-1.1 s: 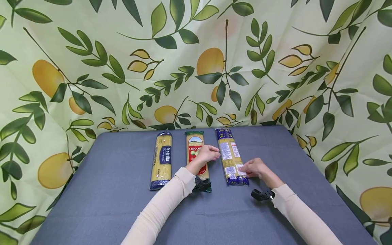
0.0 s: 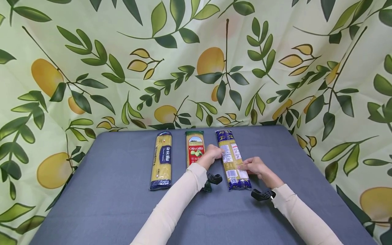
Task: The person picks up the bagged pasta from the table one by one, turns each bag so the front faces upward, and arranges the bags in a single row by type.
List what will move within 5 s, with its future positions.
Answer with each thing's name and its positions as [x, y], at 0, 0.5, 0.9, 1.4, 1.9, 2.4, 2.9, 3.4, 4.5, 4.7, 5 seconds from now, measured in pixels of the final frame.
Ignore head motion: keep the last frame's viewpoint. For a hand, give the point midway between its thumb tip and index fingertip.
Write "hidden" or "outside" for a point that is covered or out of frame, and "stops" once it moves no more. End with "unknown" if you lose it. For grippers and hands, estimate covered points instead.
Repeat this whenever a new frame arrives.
spaghetti bag with blue and gold ends: [232, 159] [233, 157] [235, 155] [235, 157] [236, 155] stops
left hand: [225, 152] [229, 151] [230, 148] [232, 148] [233, 146] [234, 145] [234, 144] [235, 142] stops

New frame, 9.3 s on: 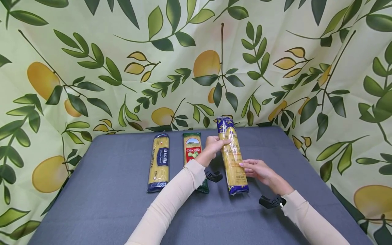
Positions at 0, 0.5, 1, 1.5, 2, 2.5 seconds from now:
left hand: [231, 141] [232, 142] [232, 143] [229, 144] [227, 148] unknown

